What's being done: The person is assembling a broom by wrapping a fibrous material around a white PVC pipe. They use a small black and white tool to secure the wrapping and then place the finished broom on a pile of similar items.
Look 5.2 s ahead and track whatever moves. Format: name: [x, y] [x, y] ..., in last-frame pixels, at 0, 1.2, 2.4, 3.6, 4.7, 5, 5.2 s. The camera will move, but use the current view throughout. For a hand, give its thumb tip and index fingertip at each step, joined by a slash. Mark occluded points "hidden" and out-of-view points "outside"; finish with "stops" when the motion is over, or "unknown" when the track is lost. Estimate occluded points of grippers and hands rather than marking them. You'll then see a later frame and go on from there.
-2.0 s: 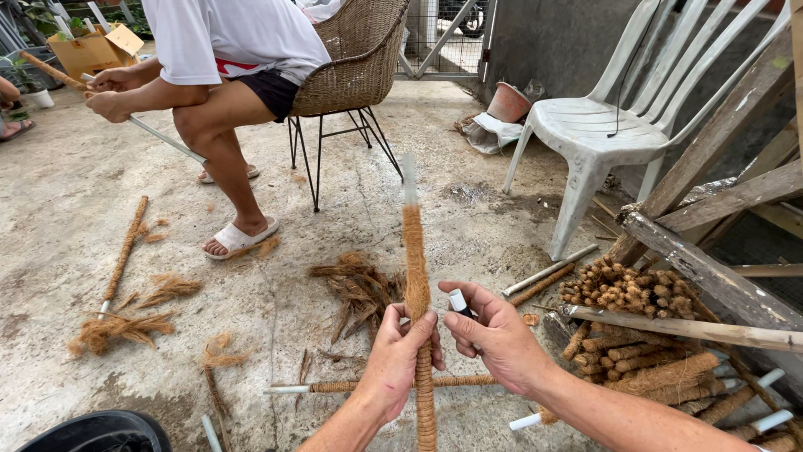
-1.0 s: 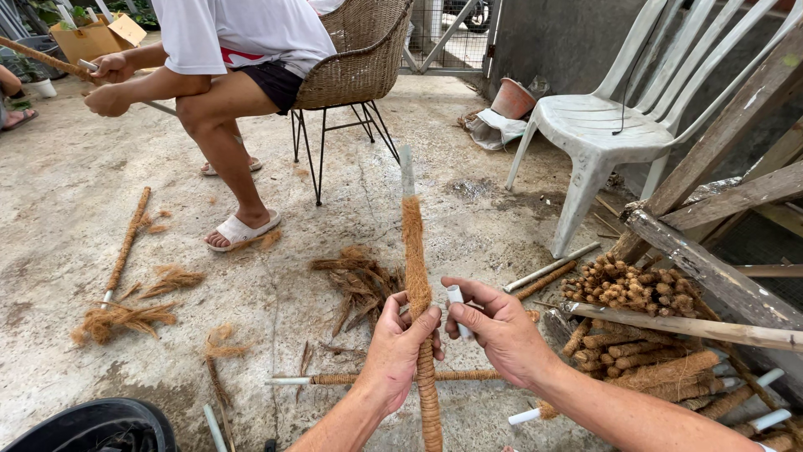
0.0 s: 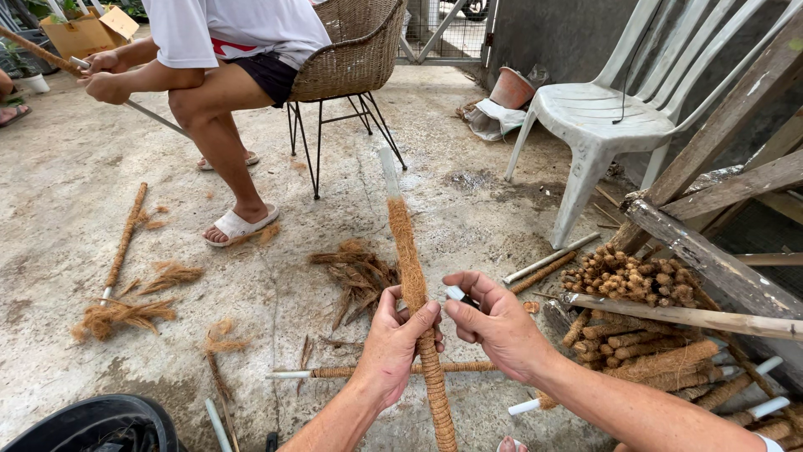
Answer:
small white spool with black thread: [464, 300] [459, 313] [461, 309] [451, 303] [454, 316] [455, 312] [448, 307]
left hand: [434, 303]/[421, 293] [432, 306]/[427, 293] [438, 305]/[438, 299] [434, 307]/[436, 304] [431, 304]/[436, 304] [432, 305]/[437, 299] [430, 306]/[433, 297]
right hand: [452, 304]/[444, 283] [461, 297]/[447, 282] [461, 303]/[448, 279] [449, 311]/[438, 286] [456, 299]/[436, 288] [442, 319]/[436, 296] [447, 315]/[432, 292]

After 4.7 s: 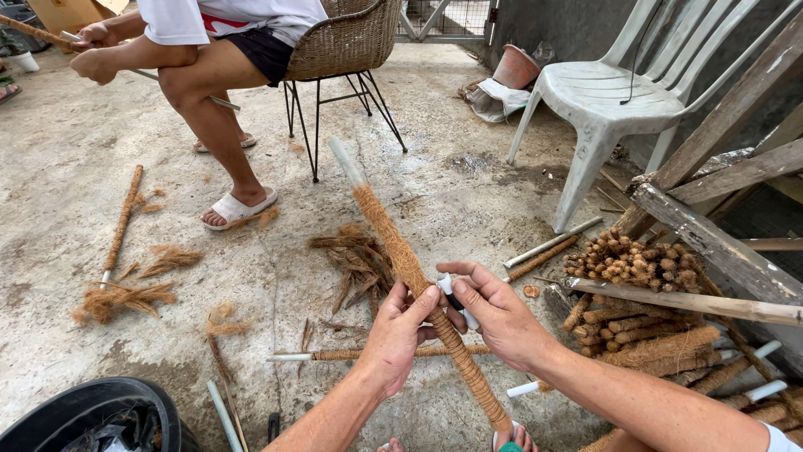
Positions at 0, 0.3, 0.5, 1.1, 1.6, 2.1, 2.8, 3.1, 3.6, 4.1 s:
coir-wrapped PVC pipe: [413, 276] [416, 276] [416, 271] [412, 276] [415, 277] [413, 289] [423, 294] [427, 286] [407, 285] [403, 290]
left hand: [432, 289]/[436, 288] [432, 289]/[438, 284] [431, 290]/[433, 281] [435, 291]/[430, 280] [438, 295]/[436, 287] [444, 297]/[435, 290] [439, 295]/[432, 285] [439, 296]/[434, 279] [433, 288]/[416, 283] [428, 291]/[430, 297]
right hand: [457, 283]/[437, 272] [442, 303]/[436, 281] [448, 300]/[432, 276] [445, 299]/[451, 279] [453, 290]/[435, 281] [448, 297]/[449, 288] [446, 301]/[451, 291] [451, 291]/[447, 289] [435, 330]/[438, 312] [440, 320]/[438, 304]

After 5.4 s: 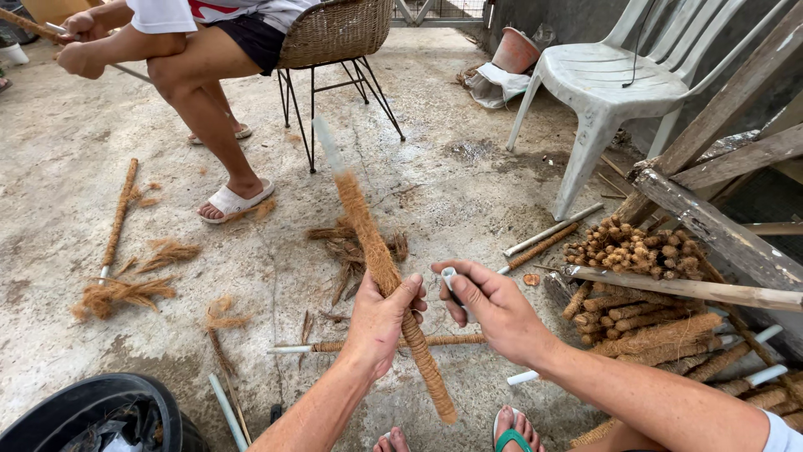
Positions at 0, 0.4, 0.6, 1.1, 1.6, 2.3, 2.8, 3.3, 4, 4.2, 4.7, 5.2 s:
coir-wrapped PVC pipe: [385, 274] [398, 268] [402, 261] [409, 271] [400, 269] [396, 274] [396, 269] [396, 271] [406, 273] [397, 269] [410, 274] [400, 274]
small white spool with black thread: [454, 286] [460, 275] [462, 279] [468, 275] [456, 287] [454, 282] [454, 283] [459, 275] [463, 273] [460, 273] [454, 281] [443, 283]
left hand: [417, 278]/[405, 272] [421, 277]/[418, 278] [422, 280]/[420, 277] [437, 286]/[426, 276] [418, 273]/[420, 276] [428, 284]/[416, 273] [424, 276]/[419, 278] [415, 276]/[416, 278] [411, 273]/[424, 280] [415, 271]/[410, 274] [412, 277]/[421, 284] [413, 278]/[403, 280]
right hand: [454, 284]/[434, 274] [452, 282]/[442, 257] [461, 274]/[447, 252] [461, 273]/[465, 255] [442, 302]/[439, 280] [448, 293]/[436, 268] [454, 277]/[436, 257] [446, 285]/[435, 263] [448, 285]/[439, 260] [453, 281]/[445, 254] [439, 290]/[431, 271] [439, 272]/[432, 266]

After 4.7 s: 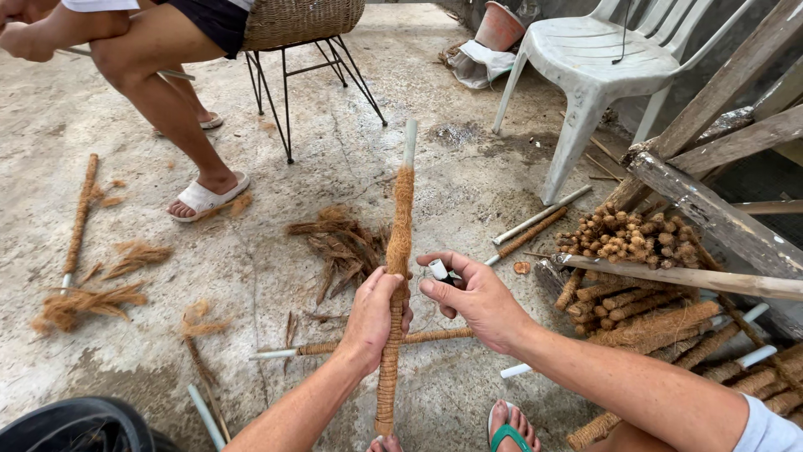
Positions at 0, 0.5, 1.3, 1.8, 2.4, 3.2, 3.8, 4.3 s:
coir-wrapped PVC pipe: [397, 270] [386, 268] [390, 281] [392, 291] [400, 294] [406, 306] [413, 317] [410, 322]
small white spool with black thread: [443, 276] [432, 278] [427, 296] [431, 301] [436, 307] [436, 320] [440, 323] [435, 332]
left hand: [399, 273]/[408, 280] [401, 272]/[390, 274] [388, 283]/[399, 292] [403, 293]/[394, 291] [405, 303]/[402, 298] [417, 321]/[403, 311] [421, 334]/[406, 318] [414, 340]/[414, 322]
right hand: [427, 287]/[418, 266] [428, 266]/[420, 259] [424, 282]/[410, 276] [430, 288]/[421, 278] [436, 296]/[427, 285] [439, 309]/[432, 299] [442, 311]/[434, 302] [434, 324]/[429, 310]

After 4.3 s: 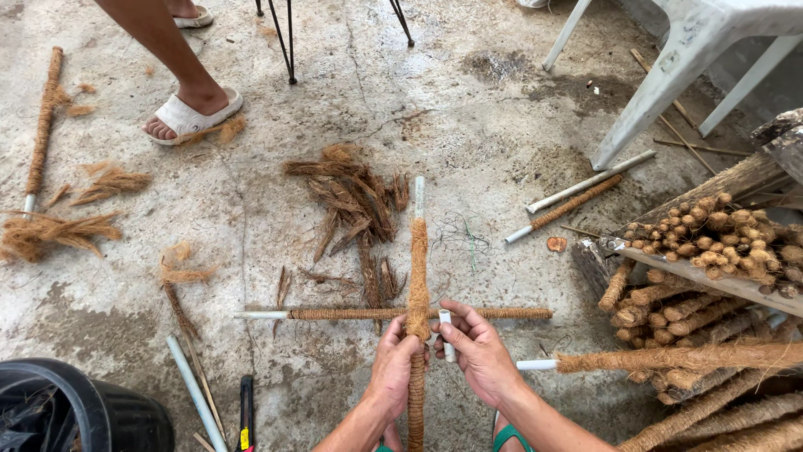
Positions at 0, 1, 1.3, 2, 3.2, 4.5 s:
coir-wrapped PVC pipe: [417, 316] [425, 305] [414, 304] [406, 309] [417, 301] [413, 289]
small white spool with black thread: [447, 335] [450, 331] [445, 336] [446, 338] [452, 331] [462, 322]
left hand: [420, 341]/[421, 315] [420, 340]/[422, 313] [421, 338]/[410, 309] [428, 331]/[410, 307] [436, 329]/[426, 307] [428, 327]/[407, 297]

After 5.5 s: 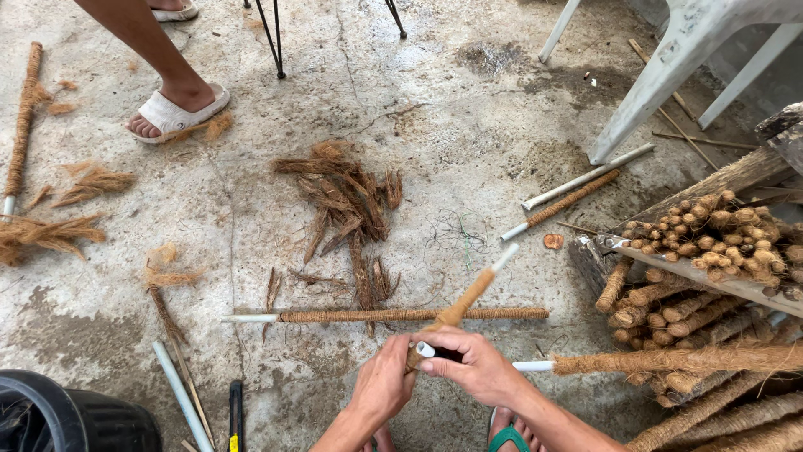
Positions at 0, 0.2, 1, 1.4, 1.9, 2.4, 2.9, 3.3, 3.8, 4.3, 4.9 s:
coir-wrapped PVC pipe: [448, 316] [421, 349] [371, 328] [362, 276] [373, 269] [380, 264] [395, 260] [411, 256] [421, 257] [437, 261] [425, 357]
small white spool with black thread: [438, 353] [442, 343] [464, 295] [473, 307] [476, 306] [475, 305] [469, 299] [472, 301] [463, 304] [456, 320] [446, 289]
left hand: [411, 372]/[408, 342] [387, 368]/[394, 354] [372, 336]/[385, 323] [396, 336]/[393, 332] [406, 338]/[404, 333] [411, 341]/[410, 325] [416, 339]/[419, 318] [427, 339]/[431, 319] [430, 341]/[441, 322] [431, 338]/[425, 314] [368, 310]/[370, 304]
right hand: [423, 367]/[411, 341] [429, 351]/[416, 334] [461, 288]/[447, 279] [482, 289]/[462, 281] [487, 296]/[468, 278] [483, 296]/[469, 271] [476, 292]/[460, 269] [465, 298]/[453, 278] [453, 308]/[442, 284] [439, 332]/[433, 305] [444, 292]/[430, 277]

